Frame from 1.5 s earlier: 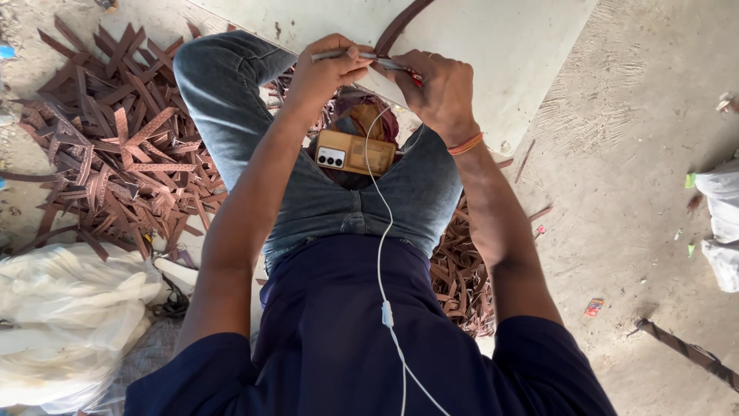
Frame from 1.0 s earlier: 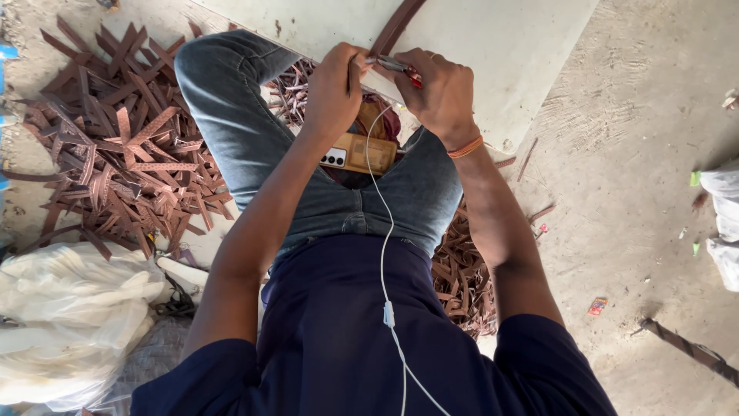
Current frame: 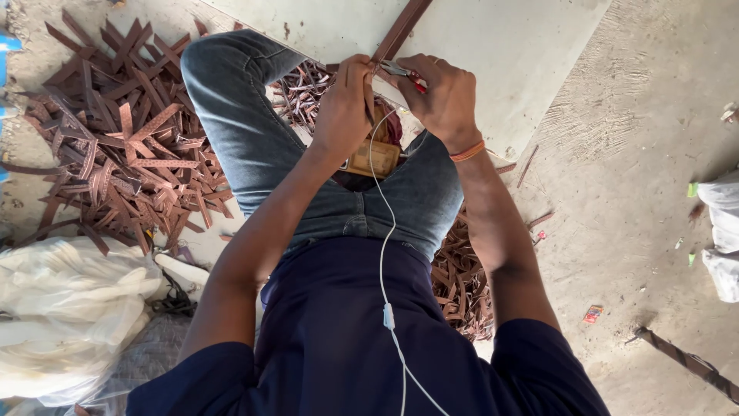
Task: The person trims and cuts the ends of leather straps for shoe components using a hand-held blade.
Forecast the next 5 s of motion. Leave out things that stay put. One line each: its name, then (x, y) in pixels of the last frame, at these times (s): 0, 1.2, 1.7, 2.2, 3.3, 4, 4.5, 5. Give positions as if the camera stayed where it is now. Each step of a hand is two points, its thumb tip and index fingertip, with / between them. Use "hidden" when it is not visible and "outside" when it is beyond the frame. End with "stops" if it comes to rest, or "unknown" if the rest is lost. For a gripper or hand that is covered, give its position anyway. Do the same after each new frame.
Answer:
red-handled thread snips: (406, 76) (397, 77) (399, 73) (427, 58) hidden (467, 79) (463, 79) (470, 76)
brown V-shaped leather strap: (389, 46) (386, 47) (382, 46) (407, 39) hidden hidden hidden hidden
thin leather offcut strip: (369, 98) (351, 83) (354, 89) (328, 53) hidden hidden hidden hidden
left hand: (368, 77)/(364, 73) (355, 69)/(352, 62) (360, 70)/(354, 63) (324, 77)/(325, 79) (337, 113)/(333, 109) (341, 112)/(337, 109) (341, 115)/(336, 113) (346, 125)/(343, 122)
right hand: (395, 74)/(404, 62) (394, 76)/(395, 71) (391, 73)/(398, 63) (419, 52)/(428, 47) unknown

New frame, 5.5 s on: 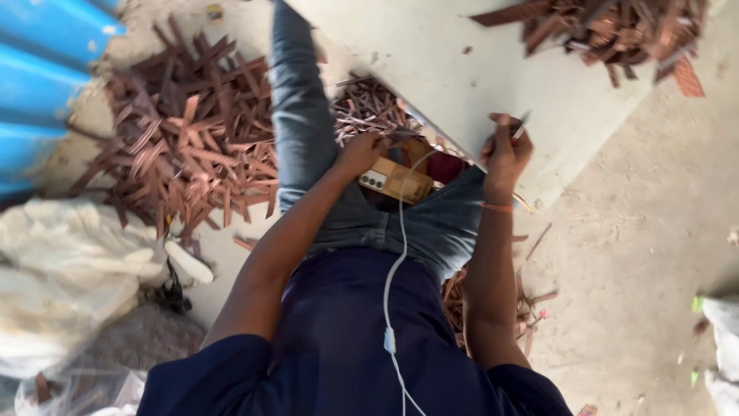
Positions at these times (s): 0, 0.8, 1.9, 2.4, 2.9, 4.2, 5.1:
red-handled thread snips: (518, 128) (522, 142) (504, 149) (506, 151) (518, 151) (535, 129) (519, 108)
brown V-shaped leather strap: hidden hidden hidden hidden (520, 24) (478, 63) (477, 82)
right hand: (504, 117)/(491, 119) (512, 127)/(496, 128) (494, 137)/(485, 137) (496, 134)/(485, 136) (505, 130)/(494, 134) (522, 112)/(511, 119) (508, 99)/(515, 86)

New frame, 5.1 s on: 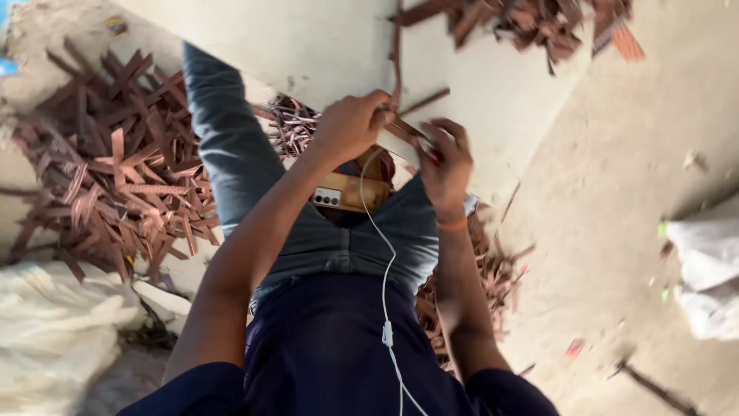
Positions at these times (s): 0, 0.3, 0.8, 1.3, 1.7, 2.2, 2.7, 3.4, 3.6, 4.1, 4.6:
red-handled thread snips: (430, 150) (438, 153) (446, 163) (466, 156) (454, 174) (438, 164) (433, 156) (433, 154) (442, 166) (469, 194) (471, 188)
brown V-shaped leather strap: (395, 113) (412, 111) (420, 114) (425, 121) (426, 125) (427, 125) (425, 126) (428, 127) (427, 124) (426, 134) (426, 133)
left hand: (390, 115)/(387, 112) (410, 94)/(398, 65) (416, 118)/(417, 106) (418, 139)/(419, 126) (423, 131)/(416, 127) stops
right hand: (421, 139)/(428, 126) (432, 149)/(435, 132) (441, 149)/(450, 142) (443, 145)/(453, 146) (435, 156)/(451, 141) (430, 157)/(444, 143) (428, 155)/(437, 146) (434, 154)/(439, 145) (435, 155)/(450, 145) (509, 183)/(478, 168) (502, 182)/(475, 163)

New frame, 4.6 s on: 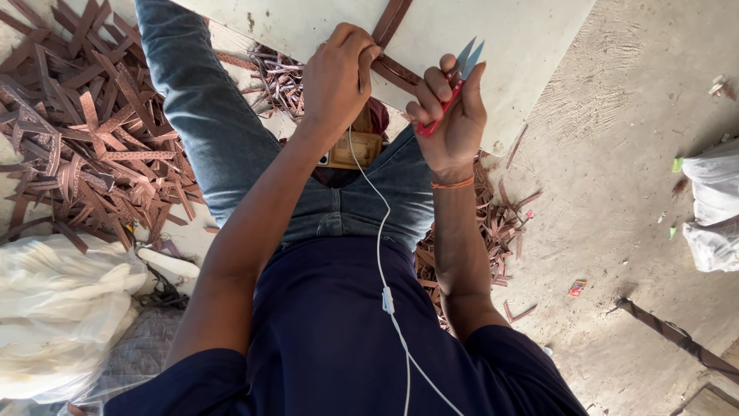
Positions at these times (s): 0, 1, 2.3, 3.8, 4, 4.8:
red-handled thread snips: (451, 91) (433, 90) (404, 69) (399, 69) (398, 66) (393, 62)
left hand: (373, 48)/(370, 51) (375, 48)/(370, 50) (375, 51)/(367, 52) (361, 54)/(357, 55) (365, 57)/(360, 56) (362, 68)/(360, 61)
right hand: (484, 68)/(444, 60) (449, 60)/(419, 81) (398, 72)/(420, 77) (395, 67)/(418, 80) (390, 70)/(416, 78) (385, 65)/(411, 73)

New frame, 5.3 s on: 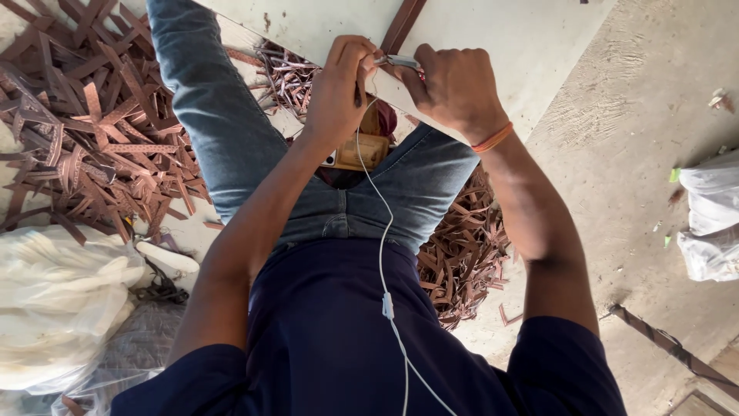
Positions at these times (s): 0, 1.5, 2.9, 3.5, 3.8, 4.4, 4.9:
red-handled thread snips: (406, 64) (393, 59) hidden hidden (451, 82) (454, 73) (531, 102)
brown V-shaped leather strap: (391, 44) (388, 42) (318, 106) hidden hidden hidden hidden
left hand: (365, 65)/(366, 56) (353, 47)/(351, 47) (251, 98)/(261, 97) outside unknown
right hand: (398, 67)/(424, 74) (384, 64)/(410, 74) (318, 125)/(317, 110) (458, 64)/(443, 66) (441, 66)/(429, 69) (443, 57)/(429, 63) (531, 76)/(515, 74)

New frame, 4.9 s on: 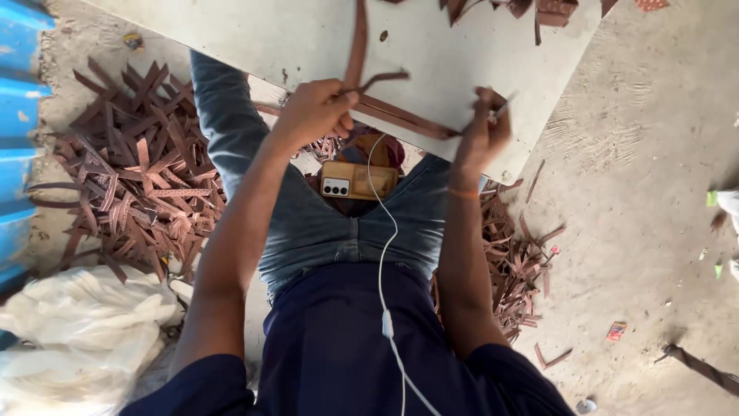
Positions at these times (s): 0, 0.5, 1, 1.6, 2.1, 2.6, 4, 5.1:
red-handled thread snips: (494, 114) (413, 110) (393, 70) (407, 97) (397, 95) (364, 139) (374, 132) (437, 100)
brown V-shaped leather strap: (358, 97) (345, 65) (354, 76) (359, 77) (364, 85) (363, 82) (335, 128) hidden
thin leather offcut strip: (386, 77) (379, 37) (385, 43) (375, 84) (217, 118) (277, 142) hidden hidden
left hand: (351, 94)/(354, 101) (351, 81)/(338, 63) (353, 84)/(349, 70) (352, 83)/(351, 83) (247, 101)/(257, 100) (304, 139)/(324, 145) (340, 123)/(334, 121) outside
right hand: (489, 91)/(476, 91) (396, 99)/(400, 92) (374, 63)/(392, 82) (378, 93)/(387, 88) (375, 97)/(392, 82) (339, 150)/(335, 126) (377, 132)/(369, 114) (425, 87)/(426, 86)

